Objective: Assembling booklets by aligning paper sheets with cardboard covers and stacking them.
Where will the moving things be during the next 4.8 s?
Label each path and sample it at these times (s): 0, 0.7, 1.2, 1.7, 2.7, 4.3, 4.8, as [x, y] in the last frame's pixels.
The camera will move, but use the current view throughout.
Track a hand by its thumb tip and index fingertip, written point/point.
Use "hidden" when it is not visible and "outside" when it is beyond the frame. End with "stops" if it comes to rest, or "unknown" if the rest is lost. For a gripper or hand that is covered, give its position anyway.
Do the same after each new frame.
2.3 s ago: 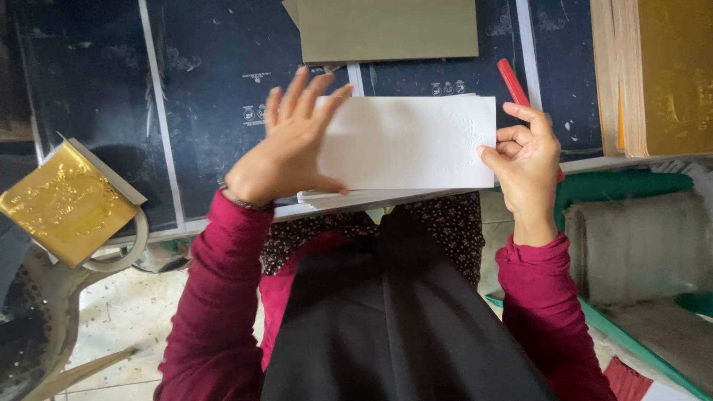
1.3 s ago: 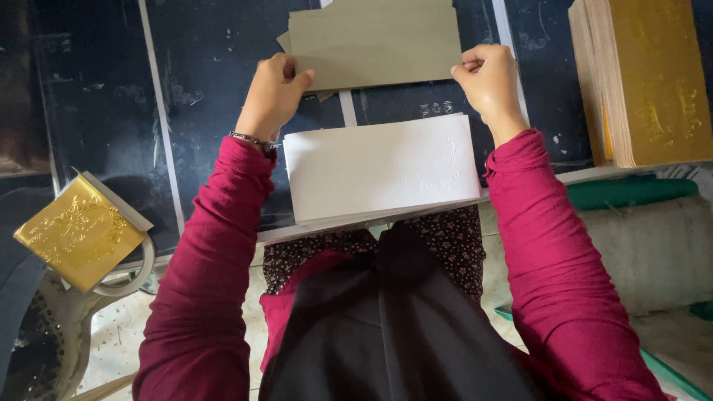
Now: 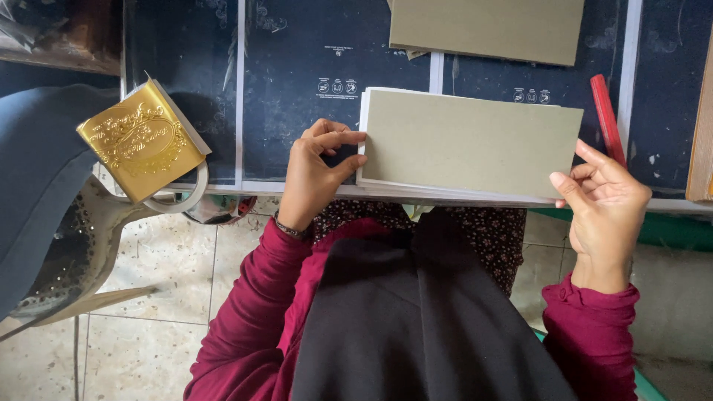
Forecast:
grey-green cardboard panel: [470, 145] [449, 146] [443, 151] [451, 154] stops
gold and white embossed sheet: hidden outside outside outside outside [384, 164] [499, 172]
gold and white embossed sheet: hidden hidden hidden hidden outside [247, 67] [247, 67]
left hand: [366, 158]/[368, 137] [360, 161]/[361, 142] [360, 165]/[361, 142] [367, 163]/[370, 155] outside outside [377, 114]/[374, 109]
right hand: [552, 174]/[578, 144] [555, 171]/[567, 145] [549, 175]/[561, 151] [546, 177]/[547, 153] [585, 154]/[588, 150] [490, 134]/[476, 86] [586, 168]/[599, 151]

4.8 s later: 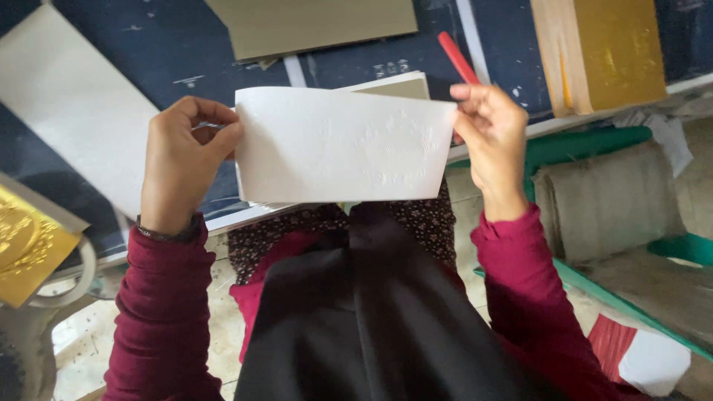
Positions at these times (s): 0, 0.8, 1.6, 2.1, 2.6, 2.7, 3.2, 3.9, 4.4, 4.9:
grey-green cardboard panel: [323, 22] [323, 22] outside [346, 92] [344, 130] [341, 131] [341, 132] [332, 136] stops
gold and white embossed sheet: [342, 145] [336, 133] [317, 147] [317, 147] hidden hidden hidden hidden hidden hidden
left hand: [236, 126]/[231, 122] [234, 146]/[240, 135] [235, 22]/[230, 33] [242, 143]/[228, 116] [253, 176]/[243, 152] [251, 178]/[240, 155] [254, 180]/[243, 154] [249, 182]/[240, 158] [254, 182]/[239, 155] [249, 187]/[247, 152]
right hand: [451, 113]/[454, 94] [427, 80]/[430, 59] [407, 15]/[409, 11] [450, 103]/[463, 66] [438, 129]/[447, 99] [435, 130]/[444, 99] [434, 129]/[443, 99] [427, 135]/[432, 108] [431, 136]/[430, 109] [433, 135]/[426, 113]

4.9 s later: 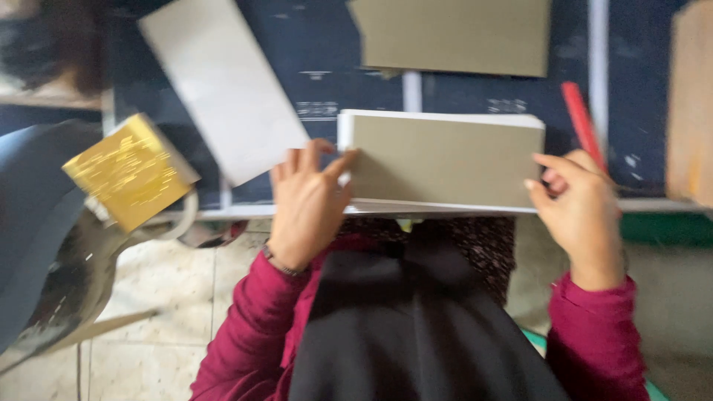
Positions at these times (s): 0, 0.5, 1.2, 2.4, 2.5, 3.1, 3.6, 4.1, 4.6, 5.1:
gold and white embossed sheet: [223, 87] [223, 87] [227, 82] [253, 71] [245, 74] [373, 142] [434, 156] stops
grey-green cardboard panel: [455, 35] [455, 35] [455, 35] [455, 35] [455, 35] [455, 35] [455, 35] [455, 35] [454, 26] [472, 62]
left hand: [346, 185]/[356, 153] [215, 176]/[199, 150] [225, 157]/[196, 135] [250, 136]/[213, 115] [238, 142]/[204, 122] [270, 178]/[252, 155] [341, 185]/[341, 162] [341, 156]/[340, 148] [370, 55]/[366, 53] [359, 81]/[348, 41]
right hand: [533, 183]/[534, 159] [541, 156]/[541, 144] [453, 200]/[445, 184] [419, 212]/[411, 200] [401, 211]/[393, 196] [463, 167]/[461, 138] [530, 176]/[545, 147] [543, 166]/[543, 152] [533, 68]/[536, 64] [572, 105]/[608, 71]

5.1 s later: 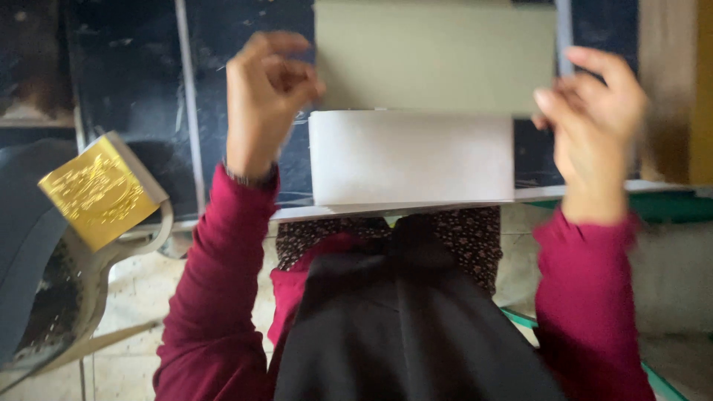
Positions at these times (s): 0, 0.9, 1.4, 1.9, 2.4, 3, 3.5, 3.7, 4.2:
grey-green cardboard panel: [435, 58] [412, 157] [407, 157] [412, 161] [413, 164] [403, 162] stops
gold and white embossed sheet: outside outside outside outside outside outside outside outside [195, 84]
gold and white embossed sheet: hidden hidden hidden hidden hidden hidden outside outside [257, 64]
left hand: [323, 85]/[306, 46] [318, 180]/[315, 163] [316, 182]/[313, 167] [319, 185]/[315, 169] [313, 186]/[328, 160] [323, 94]/[322, 109] outside outside [189, 172]/[184, 177]
right hand: [539, 94]/[573, 59] [509, 170]/[526, 143] [508, 164]/[513, 145] [506, 169]/[512, 150] [510, 171]/[504, 148] [539, 139]/[547, 129] [538, 134]/[538, 132] [537, 135]/[536, 131] [489, 137]/[489, 129]

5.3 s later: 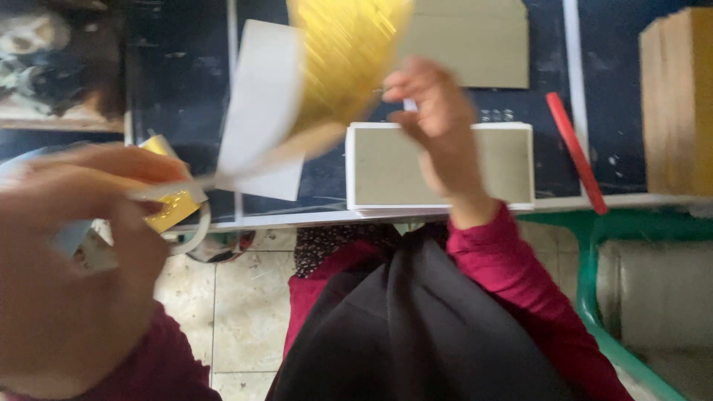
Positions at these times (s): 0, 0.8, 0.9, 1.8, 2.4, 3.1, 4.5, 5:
gold and white embossed sheet: [329, 95] [452, 189] [451, 191] [440, 156] [430, 168] [432, 160] hidden hidden
grey-green cardboard panel: [462, 47] [462, 47] [462, 47] [462, 47] [462, 47] [449, 46] [452, 162] [448, 161]
left hand: [131, 214]/[180, 204] [403, 142]/[396, 158] [385, 127]/[371, 147] [335, 120]/[344, 113] [349, 142]/[352, 122] [374, 69]/[362, 79] [360, 187]/[358, 166] [360, 186]/[358, 167]
right hand: [399, 117]/[406, 69] [526, 150]/[545, 100] [528, 152]/[538, 110] [537, 162]/[545, 136] [522, 167]/[543, 135] [518, 82]/[524, 69] [534, 173]/[548, 151] [530, 175]/[544, 152]

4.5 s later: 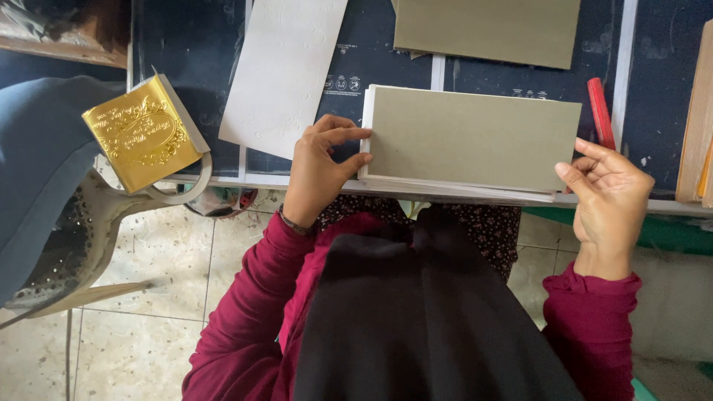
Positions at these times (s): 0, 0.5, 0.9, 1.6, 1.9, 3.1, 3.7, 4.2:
gold and white embossed sheet: [283, 69] [283, 69] [283, 69] [283, 69] [283, 69] [251, 52] [464, 140] [467, 143]
left hand: [372, 156]/[373, 133] [372, 155]/[372, 134] [373, 156]/[373, 135] [370, 164]/[368, 136] [367, 165]/[375, 139] [300, 24]/outside [426, 213]/[483, 80] [389, 201]/[418, 86]
right hand: [557, 164]/[577, 141] [552, 165]/[572, 143] [548, 164]/[570, 144] [549, 165]/[564, 138] [545, 168]/[550, 146] [536, 167]/[535, 155] [547, 152]/[583, 112] [548, 159]/[587, 122]

